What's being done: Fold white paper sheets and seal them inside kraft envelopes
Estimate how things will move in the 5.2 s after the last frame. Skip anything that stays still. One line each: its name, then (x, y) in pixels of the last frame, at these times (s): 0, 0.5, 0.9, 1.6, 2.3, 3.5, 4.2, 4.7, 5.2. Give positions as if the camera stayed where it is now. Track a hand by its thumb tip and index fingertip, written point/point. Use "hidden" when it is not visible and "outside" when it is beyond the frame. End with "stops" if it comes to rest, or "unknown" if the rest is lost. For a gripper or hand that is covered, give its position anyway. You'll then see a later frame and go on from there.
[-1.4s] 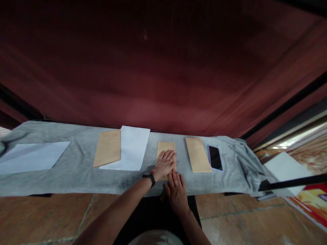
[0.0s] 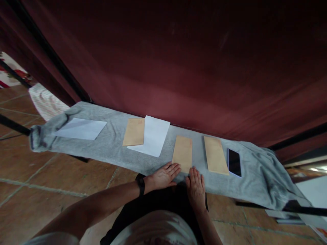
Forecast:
kraft envelope: (182, 154) (182, 153) (184, 152) (184, 154) (185, 153) (185, 152) (184, 154) (184, 155) (195, 146)
left hand: (177, 184)/(181, 171) (171, 171)/(178, 171) (171, 169)/(176, 170) (180, 163)/(173, 155) (174, 151)/(175, 146) (189, 167)/(195, 164) (176, 174)/(178, 164) unknown
right hand: (188, 180)/(190, 170) (190, 176)/(190, 168) (191, 171)/(188, 174) (189, 165)/(187, 172) (182, 171)/(178, 162) (190, 174)/(187, 169) (189, 175)/(193, 166) (183, 174)/(194, 167) (197, 165)/(191, 166)

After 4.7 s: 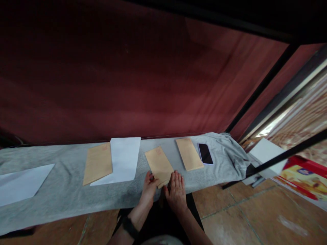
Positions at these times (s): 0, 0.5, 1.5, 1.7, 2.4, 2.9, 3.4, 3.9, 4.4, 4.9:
kraft envelope: (160, 167) (168, 154) (164, 162) (169, 158) (189, 153) stops
white paper sheet: (122, 160) (122, 160) (122, 160) (122, 160) (122, 160) (123, 160) (122, 161) (150, 174) (159, 165) (158, 166)
right hand: (165, 187)/(173, 174) (174, 172)/(170, 175) (176, 181)/(178, 172) (184, 176)/(182, 176) (192, 164)/(193, 168) (195, 166)/(194, 171) (190, 171)/(189, 174) (168, 175)/(169, 180) (171, 173)/(173, 178) (169, 171)/(168, 164)

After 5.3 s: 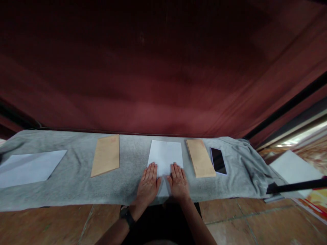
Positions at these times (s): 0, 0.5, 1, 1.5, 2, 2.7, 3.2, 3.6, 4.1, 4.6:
white paper sheet: (166, 167) (166, 168) (165, 167) (165, 168) (165, 167) (165, 168) (161, 171) (162, 168) (165, 160) (164, 161)
left hand: (158, 179)/(157, 166) (150, 174)/(148, 163) (162, 158)/(163, 149) (149, 162)/(148, 154) unknown
right hand: (169, 177)/(172, 166) (176, 177)/(181, 166) (169, 157)/(171, 150) (172, 158)/(174, 150) (160, 183)/(162, 171) (175, 194)/(175, 180) (186, 189)/(178, 182) (183, 185)/(178, 181) (181, 169)/(180, 166) (182, 171)/(182, 163)

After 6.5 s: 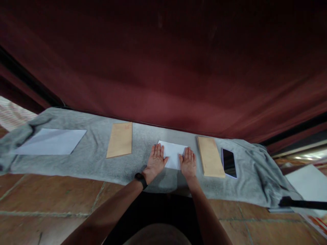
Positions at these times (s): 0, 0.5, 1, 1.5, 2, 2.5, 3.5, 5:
white paper sheet: (172, 155) (172, 155) (172, 155) (172, 156) (172, 155) (171, 155) (172, 155) (176, 150)
left hand: (167, 158)/(163, 147) (166, 158)/(163, 148) (176, 159)/(176, 149) (168, 152)/(166, 144) (165, 152)/(162, 143) (163, 150)/(160, 142) (170, 163)/(168, 152) (160, 150)/(161, 146)
right hand: (181, 156)/(187, 149) (176, 159)/(178, 151) (175, 161)/(173, 151) (180, 157)/(182, 149) (176, 154)/(178, 147) (177, 154)/(181, 147) (183, 157)/(188, 150) (185, 158)/(178, 151)

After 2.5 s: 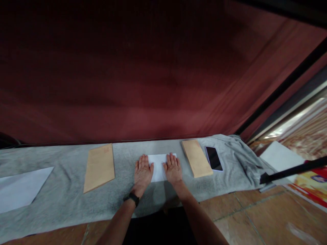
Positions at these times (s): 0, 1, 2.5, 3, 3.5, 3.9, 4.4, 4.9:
white paper sheet: (159, 167) (161, 167) (162, 161) (163, 171) (164, 174) stops
left hand: (151, 165)/(146, 157) (160, 176)/(156, 165) (145, 167)/(147, 161) (154, 183)/(152, 178) (151, 188)/(151, 192) (172, 172)/(173, 164) (161, 164)/(159, 155) (153, 198)/(157, 183)
right hand: (165, 164)/(168, 156) (172, 166)/(175, 157) (171, 167)/(164, 162) (174, 171)/(176, 159) (168, 183)/(167, 173) (168, 184)/(167, 174) (173, 191)/(170, 180) (174, 198)/(171, 183)

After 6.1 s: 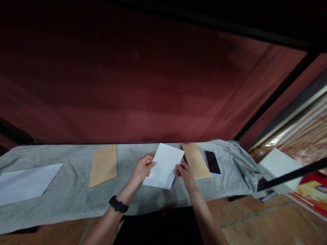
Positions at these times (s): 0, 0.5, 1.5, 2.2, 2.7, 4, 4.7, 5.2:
white paper sheet: (164, 166) (162, 178) (160, 181) (159, 180) (165, 172) (160, 179) stops
left hand: (157, 162)/(153, 164) (153, 182)/(151, 186) (156, 184)/(152, 172) (150, 179)/(147, 172) (154, 175)/(149, 168) (163, 189)/(165, 175) (161, 200)/(161, 182) (161, 201)/(160, 182)
right hand: (177, 163)/(176, 167) (174, 182)/(171, 182) (167, 182)/(170, 172) (169, 183)/(169, 173) unknown

